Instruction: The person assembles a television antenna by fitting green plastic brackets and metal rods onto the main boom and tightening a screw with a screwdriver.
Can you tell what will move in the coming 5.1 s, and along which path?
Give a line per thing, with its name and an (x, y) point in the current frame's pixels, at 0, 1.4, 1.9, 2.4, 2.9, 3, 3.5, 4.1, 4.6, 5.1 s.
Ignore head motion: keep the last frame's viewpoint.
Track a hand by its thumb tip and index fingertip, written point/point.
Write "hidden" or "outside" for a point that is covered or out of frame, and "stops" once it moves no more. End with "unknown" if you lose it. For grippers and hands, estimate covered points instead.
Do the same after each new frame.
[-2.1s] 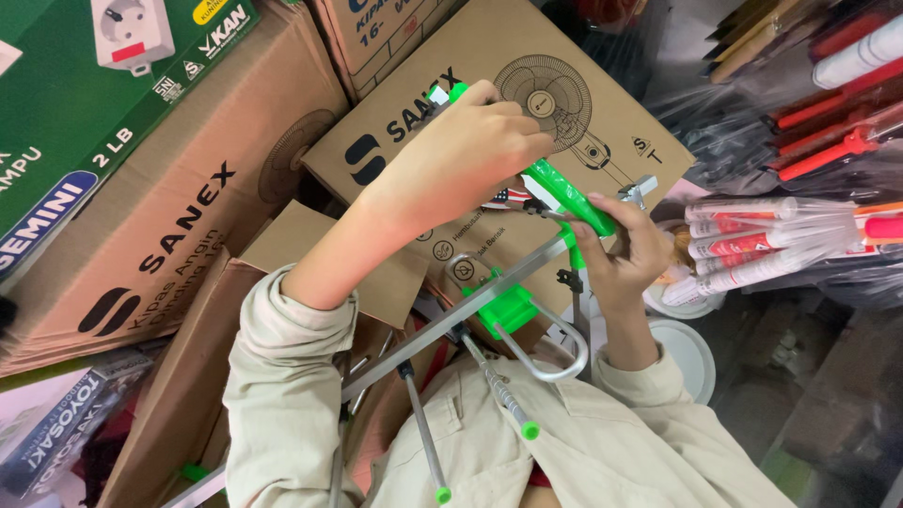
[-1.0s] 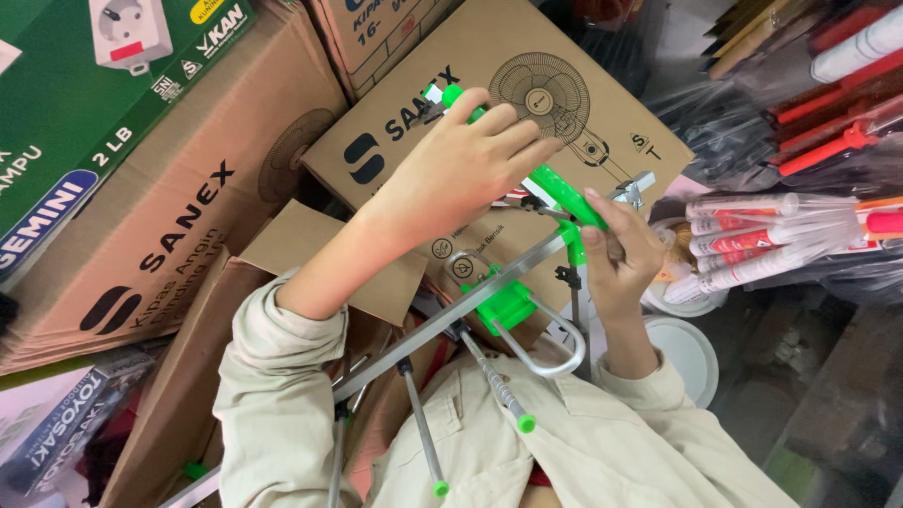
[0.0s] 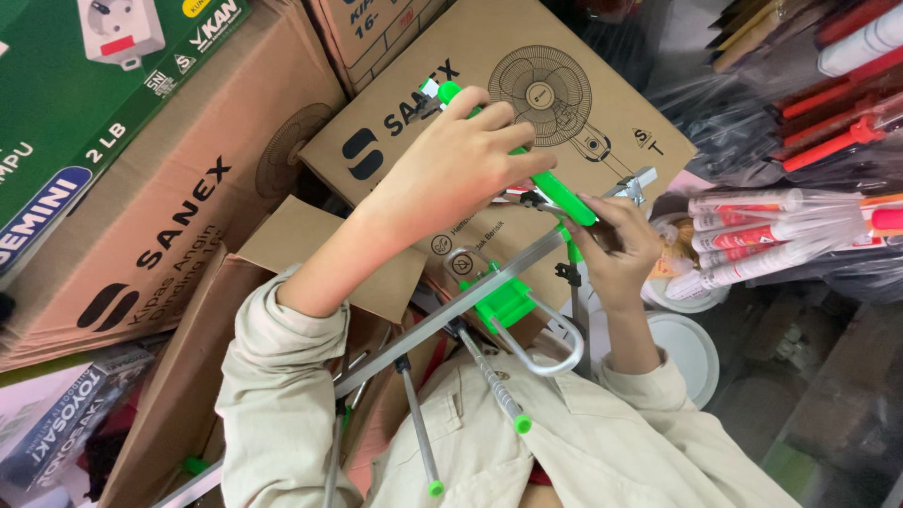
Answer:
left hand: (513, 185)/(543, 163) (525, 185)/(571, 124) (475, 82)/(457, 112) (472, 77)/(445, 71) (478, 79)/(454, 79) (480, 79)/(456, 79) (477, 75)/(450, 70) (490, 92)/(459, 68) (488, 99)/(453, 74) (480, 91)/(466, 99)
right hand: (567, 221)/(586, 198) (585, 211)/(571, 194) (593, 208)/(575, 194) (585, 205)/(582, 185) (581, 205)/(576, 186) (580, 204)/(576, 183) (580, 204)/(593, 189) (595, 172)/(535, 148) (529, 165)/(510, 184) (522, 173)/(512, 193)

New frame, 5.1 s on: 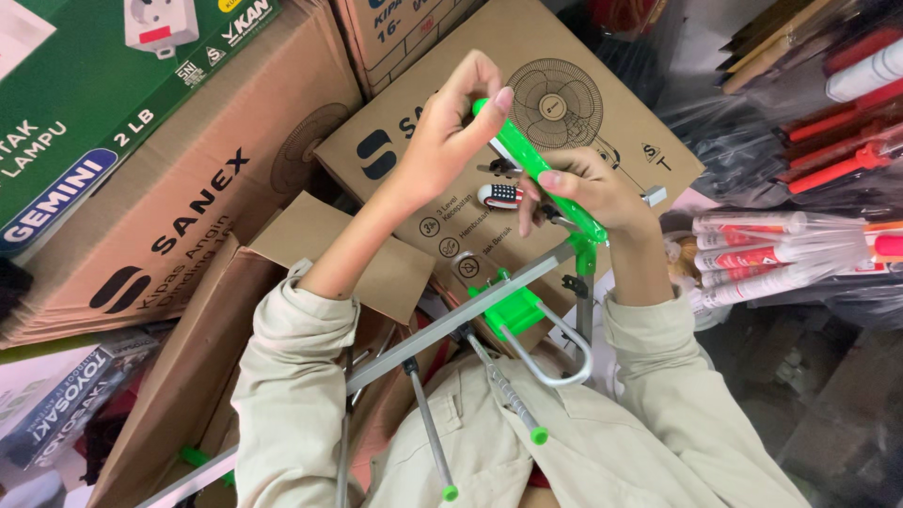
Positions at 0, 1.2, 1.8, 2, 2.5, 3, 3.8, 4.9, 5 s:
aluminium TV antenna with green fittings: (415, 344) (397, 326) (394, 331) (391, 338) (388, 342) (389, 331) (361, 308) (301, 226) (295, 230)
green plastic bracket strip: (540, 169) (519, 135) (531, 129) (541, 125) (525, 112) (535, 111) (549, 47) (616, 29) (622, 76)
left hand: (509, 96)/(494, 103) (373, 19)/(401, 17) (453, 314)/(453, 312) (454, 323)/(449, 332) (446, 307)/(452, 289) (429, 277)/(434, 282) (413, 295)/(429, 280) (359, 216)/(362, 177) (354, 217)/(356, 173)
right hand: (546, 177)/(533, 198) (524, 176)/(529, 194) (543, 180)/(534, 176) (551, 174)/(544, 173) (541, 167)/(545, 168) (537, 152)/(542, 176) (511, 98)/(516, 124) (525, 9)/(530, 8) (532, 10)/(524, 11)

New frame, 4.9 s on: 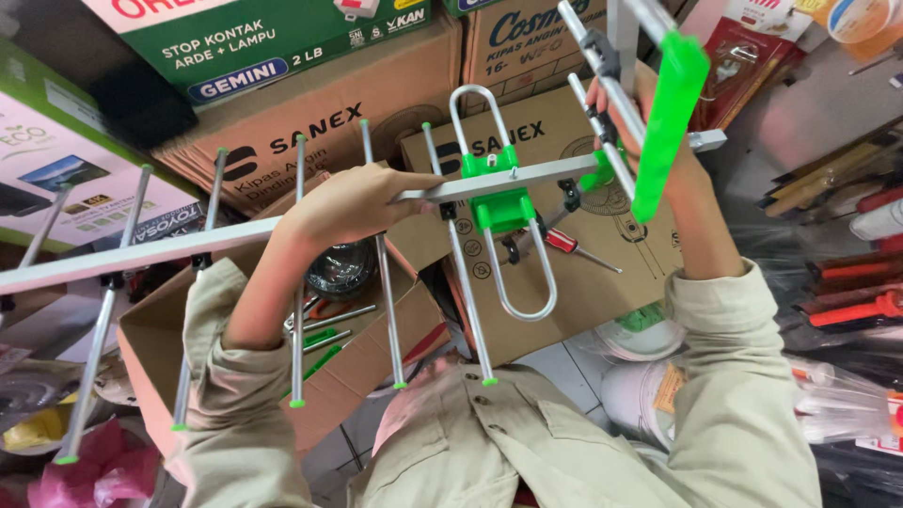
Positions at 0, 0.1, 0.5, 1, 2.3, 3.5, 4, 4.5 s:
aluminium TV antenna with green fittings: (378, 205) (373, 206) (356, 201) (326, 185) (378, 296) (335, 289) stops
green plastic bracket strip: (666, 131) (664, 167) (627, 275) (568, 306) (548, 331) (512, 308) stops
green plastic bracket strip: hidden hidden hidden hidden (297, 409) (297, 409) (297, 409) (303, 392)
left hand: (428, 207)/(439, 182) (424, 206)/(436, 177) (407, 209)/(426, 172) (373, 182)/(398, 141) (513, 327)/(504, 280) (512, 353)/(510, 317) (441, 390)/(452, 364) (263, 415)/(255, 386)
right hand: (602, 102)/(606, 105) (607, 105)/(602, 106) (639, 94)/(603, 82) (572, 185)/(581, 167) (554, 281)/(552, 271) (536, 278)/(542, 264) (499, 304)/(504, 282) (329, 374)/(323, 371)

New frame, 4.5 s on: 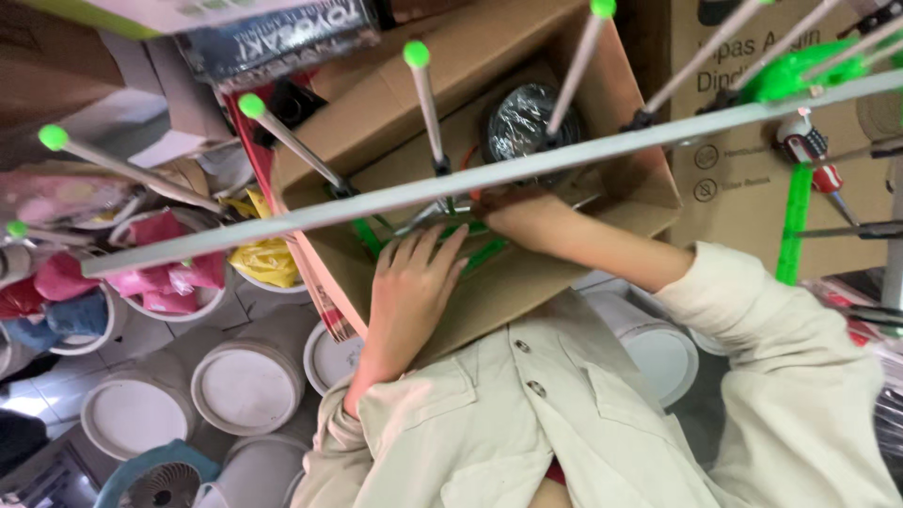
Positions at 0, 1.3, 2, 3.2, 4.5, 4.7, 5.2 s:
aluminium TV antenna with green fittings: (635, 141) (635, 141) (635, 141) (676, 108) (714, 135) (702, 137) (692, 149)
green plastic bracket strip: (794, 223) (794, 223) (794, 223) (825, 214) (844, 240) (836, 241) (828, 278)
green plastic bracket strip: (463, 229) (575, 318) outside outside outside outside outside
left hand: (462, 268)/(461, 231) (522, 332)/(531, 304) outside outside (866, 357)/(890, 348) (868, 360)/(891, 352) (853, 214)/(866, 212)
right hand: (495, 220)/(485, 211) (606, 331)/(609, 306) outside outside outside outside outside

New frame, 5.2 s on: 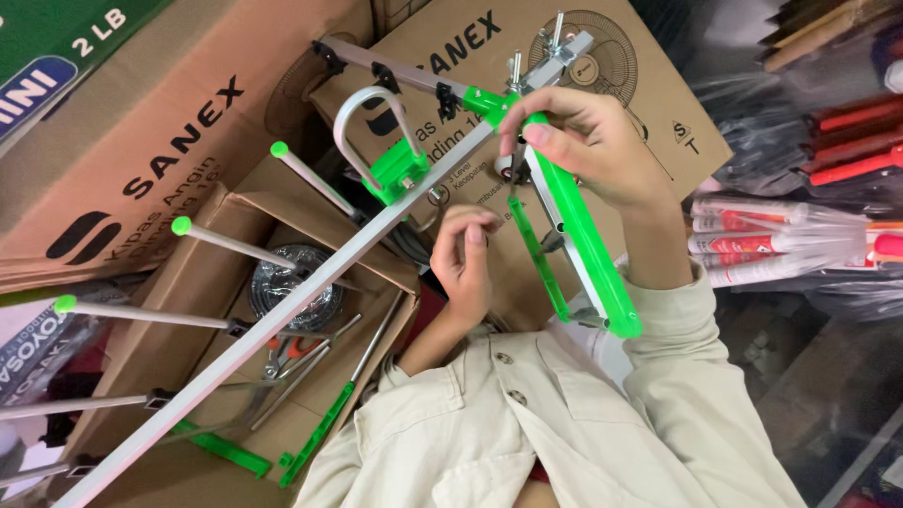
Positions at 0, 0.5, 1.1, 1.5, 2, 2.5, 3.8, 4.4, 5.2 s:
aluminium TV antenna with green fittings: (336, 264) (325, 268) stops
green plastic bracket strip: (581, 229) (576, 227) (571, 228) (571, 226) (566, 225) (574, 224) (560, 217) (557, 219) (566, 221)
left hand: (480, 226)/(488, 218) (514, 167)/(513, 142) (510, 147)/(514, 127) (512, 145)/(519, 129) (512, 143)/(520, 133) (519, 145)/(525, 131) (511, 141)/(517, 128) (511, 143)/(519, 131) (518, 147)/(525, 137)
right hand: (533, 135)/(513, 129) (521, 142)/(497, 131) (515, 128)/(493, 145) (520, 125)/(492, 135) (581, 346)/(616, 308) (578, 333)/(618, 300) (596, 316)/(607, 291) (584, 330)/(600, 301) (555, 328)/(580, 238)

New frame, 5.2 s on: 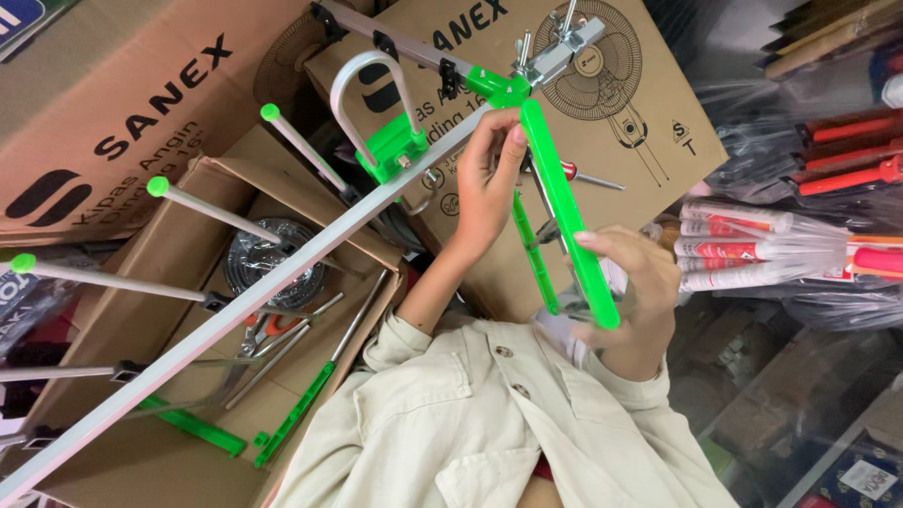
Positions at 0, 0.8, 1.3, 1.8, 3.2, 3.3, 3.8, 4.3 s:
left hand: (521, 134)/(528, 122) (524, 135)/(531, 118) (525, 138)/(528, 126) (525, 149)/(502, 102) (516, 149)/(535, 128) (515, 149)/(532, 129) (511, 148)/(530, 129) (507, 145)/(525, 126)
right hand: (556, 328)/(585, 235) (537, 226)/(564, 199) (533, 229)/(566, 198) (545, 212)/(570, 190) (554, 232)/(571, 191) (613, 250)/(601, 193) (650, 347)/(597, 256) (621, 337)/(578, 302)

